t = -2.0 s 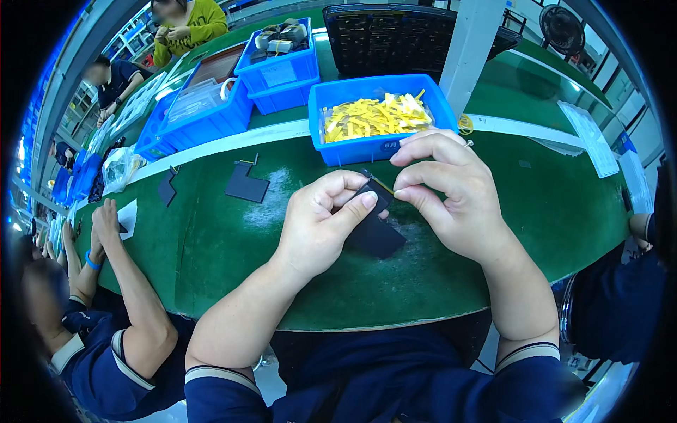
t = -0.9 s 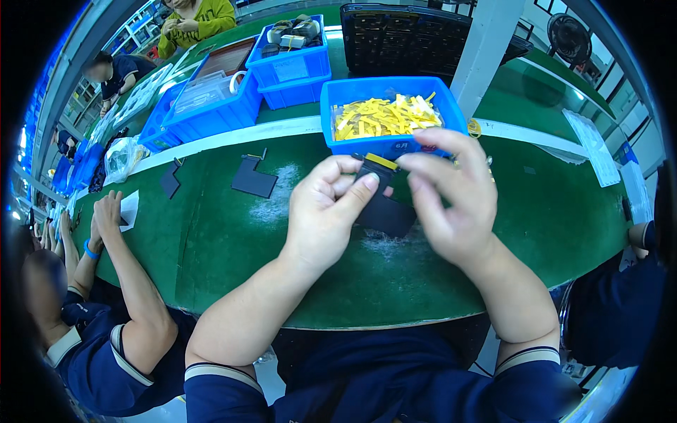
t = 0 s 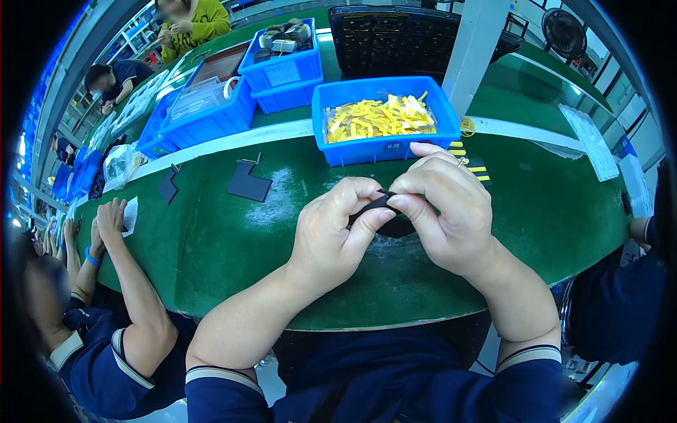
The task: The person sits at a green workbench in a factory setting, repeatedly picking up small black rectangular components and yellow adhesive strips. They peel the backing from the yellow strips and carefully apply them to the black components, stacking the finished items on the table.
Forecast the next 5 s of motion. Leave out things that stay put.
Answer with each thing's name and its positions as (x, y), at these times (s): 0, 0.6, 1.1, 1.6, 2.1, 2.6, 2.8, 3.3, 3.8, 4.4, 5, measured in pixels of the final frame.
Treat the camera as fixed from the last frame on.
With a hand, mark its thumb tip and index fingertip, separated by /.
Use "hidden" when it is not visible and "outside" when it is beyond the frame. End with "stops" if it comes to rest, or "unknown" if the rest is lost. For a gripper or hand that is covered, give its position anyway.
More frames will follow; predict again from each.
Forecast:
black L-shaped component: (389, 217) (389, 214) (388, 216) (325, 173) (254, 178) stops
stack of black components: hidden hidden hidden hidden hidden (633, 202) (633, 202) (625, 198) (624, 198) (601, 206) (385, 250)
left hand: (389, 212)/(376, 192) (380, 203)/(368, 187) (387, 216)/(382, 198) (313, 150)/(309, 142) (239, 156)/(219, 150) (341, 211)/(334, 184) (443, 322)/(464, 294) (425, 316)/(441, 291) (432, 309)/(447, 290) (473, 316)/(485, 279) (383, 275)/(368, 212)
right hand: (395, 201)/(401, 189) (394, 199)/(394, 181) (405, 193)/(403, 195) (450, 120)/(447, 107) (463, 123)/(467, 117) (595, 182)/(596, 176) (610, 207)/(611, 205) (623, 205)/(632, 197) (622, 203)/(630, 197) (594, 218)/(607, 200) (389, 275)/(400, 231)

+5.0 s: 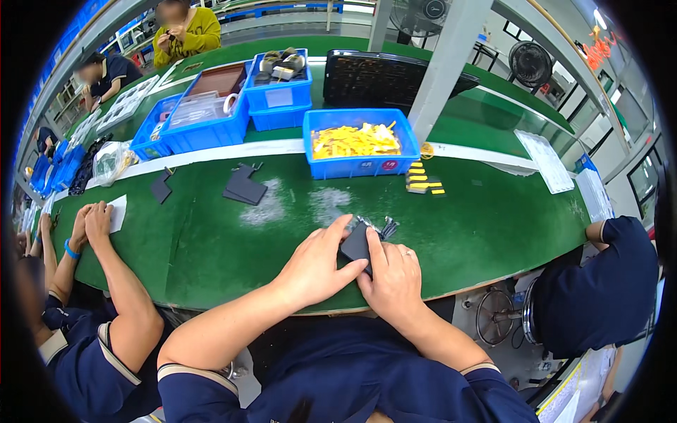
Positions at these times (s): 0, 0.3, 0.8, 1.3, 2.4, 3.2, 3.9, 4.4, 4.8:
stack of black components: (361, 243) (359, 256) (370, 251) (352, 264) (352, 264) (358, 256) stops
sheet of yellow and black adhesive strips: (417, 177) (417, 177) (414, 175) (424, 145) (398, 159) (384, 179) (395, 184) (392, 188) (392, 191)
left hand: (359, 266)/(346, 215) (363, 271)/(345, 212) (364, 285)/(370, 219) (372, 227)/(361, 187) (340, 207)/(335, 202) (363, 279)/(346, 225) (357, 203)/(358, 195) stops
right hand: (363, 269)/(372, 229) (352, 284)/(377, 229) (418, 173)/(430, 176) (428, 157)/(433, 158) (376, 171)/(375, 168) (372, 182)/(372, 171) (376, 189)/(374, 179) (372, 192)/(371, 179) (372, 195)/(373, 181)

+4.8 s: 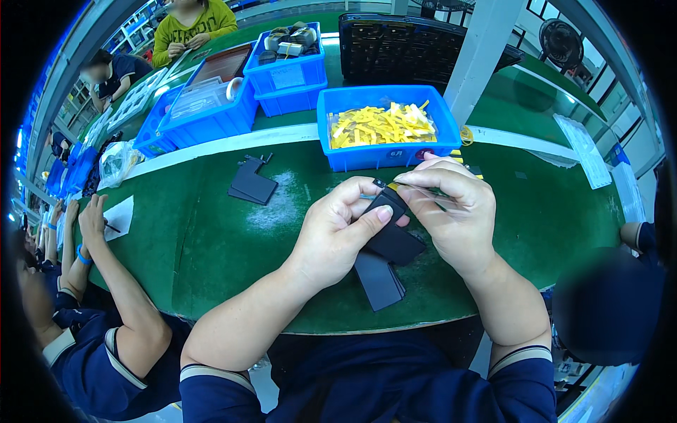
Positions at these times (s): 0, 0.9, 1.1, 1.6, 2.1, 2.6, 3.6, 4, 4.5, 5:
black L-shaped component: (390, 228) (389, 221) (378, 212) (393, 220) (383, 207) (395, 222) (388, 209) (390, 210) (390, 214) (394, 221)
sheet of yellow and black adhesive strips: (429, 192) (422, 213) (400, 219) (416, 151) (386, 156) (403, 172) (386, 161) (385, 158) (385, 164) (395, 168)
left hand: (388, 211)/(387, 194) (385, 212)/(386, 194) (374, 203)/(377, 189) (384, 207)/(381, 190) (381, 205)/(373, 188) (391, 224)/(389, 207) (376, 204)/(368, 189) (376, 201)/(369, 189) (376, 202)/(373, 190) (378, 205)/(375, 192)
right hand: (404, 197)/(406, 179) (412, 202)/(403, 170) (420, 194)/(412, 174) (411, 194)/(404, 187) (403, 202)/(407, 181) (403, 214)/(410, 203) (431, 166)/(420, 164) (425, 173)/(424, 156) (423, 177)/(422, 171) (419, 188)/(424, 182)

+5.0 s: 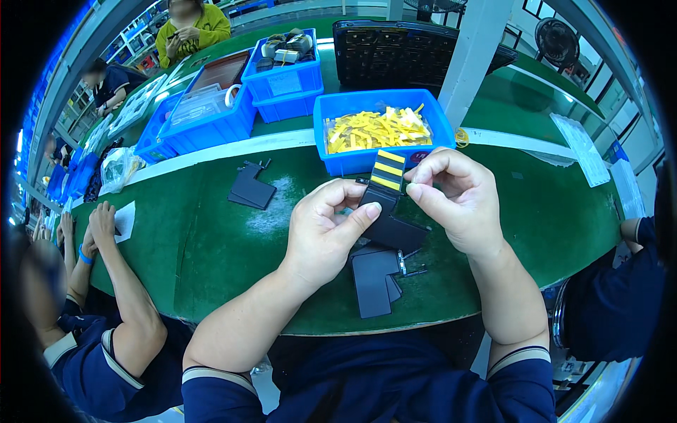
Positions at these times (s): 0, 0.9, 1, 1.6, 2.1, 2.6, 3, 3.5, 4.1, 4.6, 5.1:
stack of black components: (377, 277) (377, 277) (377, 277) (377, 277) (377, 277) (377, 277) (377, 277) (377, 277) (387, 269) (377, 281) (377, 281)
black L-shaped component: (388, 223) (391, 230) (391, 227) (388, 234) (386, 244) (267, 177) (262, 181) (255, 187) stops
sheet of yellow and black adhesive strips: (388, 171) (397, 170) (394, 168) (419, 153) (398, 178) (413, 163) (419, 162) (446, 152) (439, 164) (426, 182) (424, 186)
yellow backing strip: hidden (392, 187) (390, 184) (392, 205) (403, 217) (366, 209) (366, 209) (366, 209) (366, 209) hidden hidden
left hand: (373, 208)/(370, 195) (376, 213)/(374, 195) (375, 211)/(373, 193) (371, 218)/(375, 206) (381, 222)/(382, 208) (258, 146)/(252, 132) (284, 154)/(272, 144) (359, 208)/(356, 189) (386, 284)/(382, 227) (382, 217)/(384, 206) (383, 216)/(387, 203)
right hand: (412, 191)/(417, 184) (409, 198)/(404, 180) (409, 196)/(404, 172) (414, 192)/(405, 182) (410, 221)/(404, 217) (408, 184)/(421, 124) (397, 180)/(400, 159) (418, 165)/(418, 142) (411, 172)/(414, 160) (400, 194)/(402, 182) (400, 195)/(398, 184)

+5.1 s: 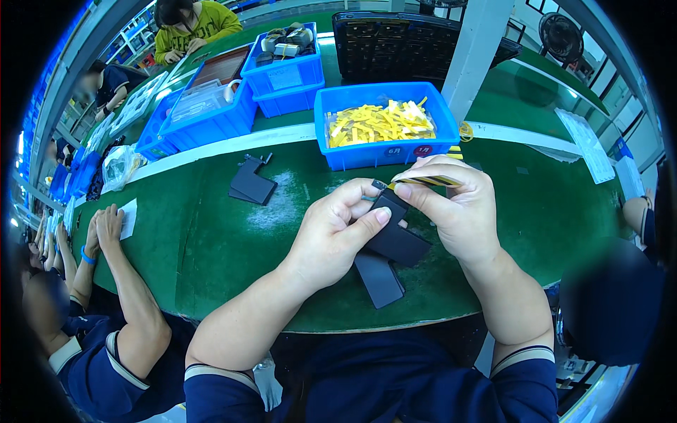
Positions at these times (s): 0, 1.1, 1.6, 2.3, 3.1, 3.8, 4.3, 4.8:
black L-shaped component: (394, 231) (390, 226) (391, 231) (384, 204) (390, 216) stops
sheet of yellow and black adhesive strips: (427, 181) (421, 178) (454, 123) (387, 159) (394, 172) (380, 159) stops
left hand: (384, 212)/(389, 199) (380, 210)/(380, 197) (381, 215)/(386, 209) (378, 206)/(372, 189) (383, 213)/(376, 196) (373, 203)/(365, 188) stops
right hand: (402, 190)/(401, 179) (404, 200)/(400, 174) (444, 153)/(451, 159) (400, 200)/(400, 185) (400, 206)/(413, 170) (423, 167)/(420, 158) (418, 172)/(418, 165) (414, 179)/(420, 171)

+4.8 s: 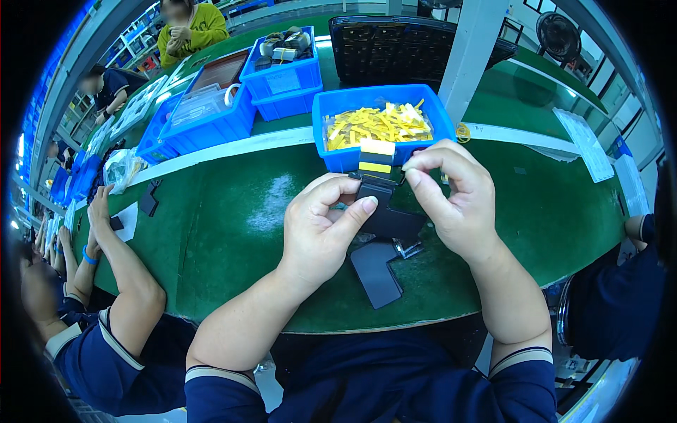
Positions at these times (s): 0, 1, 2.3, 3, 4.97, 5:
stack of black components: (377, 272) (377, 272) (377, 272) (389, 261) (380, 279) (380, 279)
black L-shaped component: (387, 213) (395, 228) (259, 191) stops
sheet of yellow and black adhesive strips: (377, 157) (391, 167) (394, 179) (414, 161) (410, 182) (411, 182)
left hand: (370, 202)/(367, 193) (378, 213)/(379, 203) (368, 202)/(368, 176) (393, 296)/(380, 222) (381, 219)/(381, 198) (380, 218)/(381, 197)
right hand: (410, 180)/(416, 172) (412, 193)/(404, 174) (389, 190)/(384, 179) (405, 174)/(403, 156) (393, 200)/(391, 185) (393, 201)/(390, 185)

